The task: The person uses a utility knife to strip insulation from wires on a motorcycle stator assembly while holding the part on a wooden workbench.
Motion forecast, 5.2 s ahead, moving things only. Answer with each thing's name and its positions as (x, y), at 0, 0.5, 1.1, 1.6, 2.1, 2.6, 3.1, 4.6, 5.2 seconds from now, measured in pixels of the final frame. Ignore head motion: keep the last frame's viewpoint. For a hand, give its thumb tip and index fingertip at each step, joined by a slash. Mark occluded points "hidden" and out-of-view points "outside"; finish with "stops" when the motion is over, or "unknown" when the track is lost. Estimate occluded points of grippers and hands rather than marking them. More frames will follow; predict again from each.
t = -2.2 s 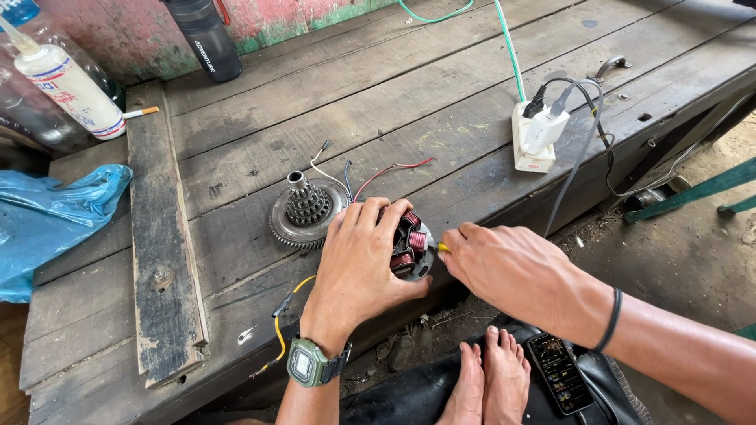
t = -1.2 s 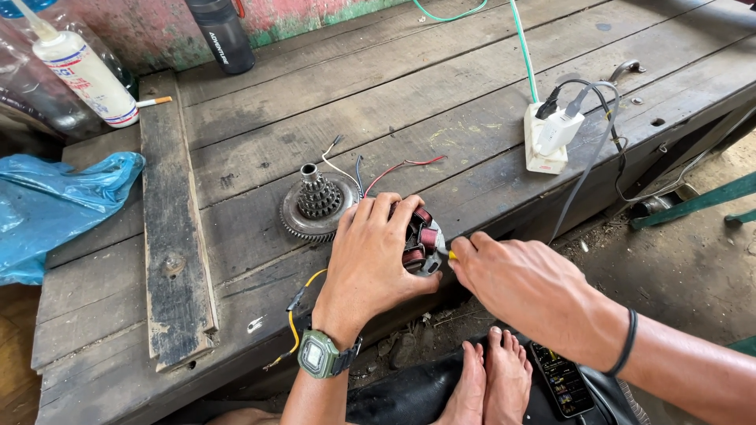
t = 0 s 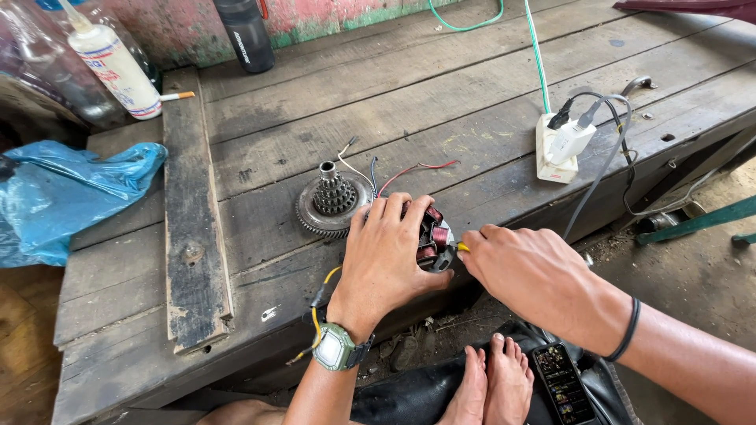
motorcycle stator with copper coils and wires: (428, 240) (425, 241) (425, 232) (418, 235) (417, 236) (416, 236) (416, 236) (424, 244) (424, 257)
yellow utility knife: (464, 248) (489, 266) (484, 264) (478, 258) (452, 260) (450, 255) (449, 257) (497, 289) (513, 275)
left hand: (453, 281)/(428, 205) (429, 292)/(425, 196) (448, 276)/(407, 190) (428, 283)/(411, 201) (433, 278)/(420, 210) (432, 279)/(421, 215) (432, 280)/(421, 216) (445, 287)/(425, 211) (456, 308)/(413, 217)
right hand: (470, 251)/(487, 260) (484, 280)/(484, 266) (480, 276)/(482, 260) (476, 268)/(476, 253) (463, 271)/(455, 253) (462, 264)/(454, 245) (459, 267)/(451, 250) (496, 276)/(504, 306) (500, 280)/(491, 255)

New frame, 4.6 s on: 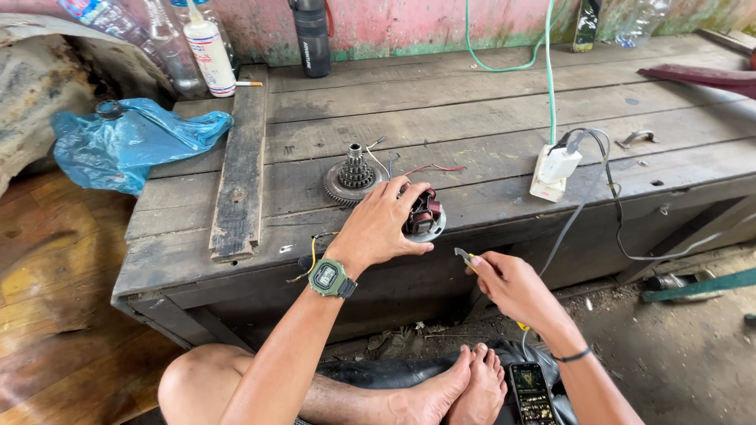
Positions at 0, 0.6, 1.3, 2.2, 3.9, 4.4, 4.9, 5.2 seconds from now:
motorcycle stator with copper coils and wires: (421, 215) (417, 219) (405, 226) (379, 232) (379, 232) (379, 232) (379, 232) (361, 180)
yellow utility knife: (476, 267) (485, 245) (486, 270) (534, 262) hidden hidden (400, 146) (457, 142)
left hand: (431, 252)/(427, 189) (436, 265)/(414, 186) (402, 263)/(418, 199) (208, 289)/(322, 249) unknown
right hand: (476, 255)/(479, 283) (473, 245)/(472, 229) (483, 235)/(492, 232) (538, 238)/(533, 214) (219, 330)/(233, 360) (348, 161)/(332, 155) (364, 131)/(372, 143) (435, 126)/(440, 149)

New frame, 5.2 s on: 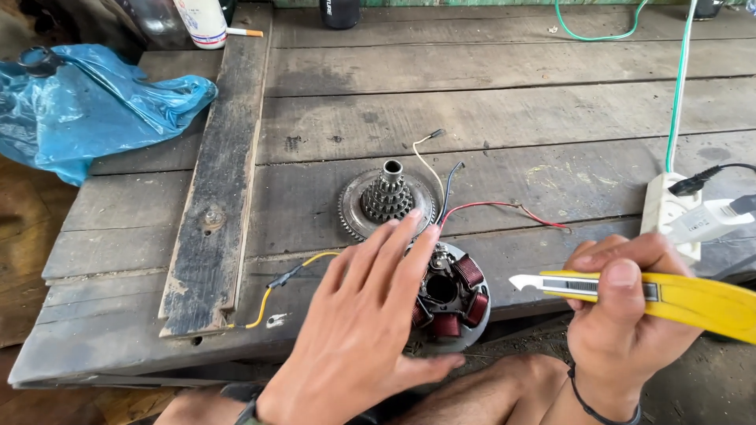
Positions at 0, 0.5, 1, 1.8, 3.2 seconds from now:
motorcycle stator with copper coils and wires: (443, 295) (435, 284) (427, 312) (411, 301) (410, 299)
yellow utility knife: (656, 296) (582, 284) (576, 331) (553, 295) (558, 256)
left hand: (452, 365)/(431, 231) (469, 321)/(417, 242) (461, 331)/(406, 278) (436, 347)/(388, 253) (422, 345)/(374, 268)
right hand: (624, 263)/(596, 280) (557, 261)/(545, 268) (541, 304)/(536, 318) (503, 275)/(516, 282) (511, 271)/(503, 256)

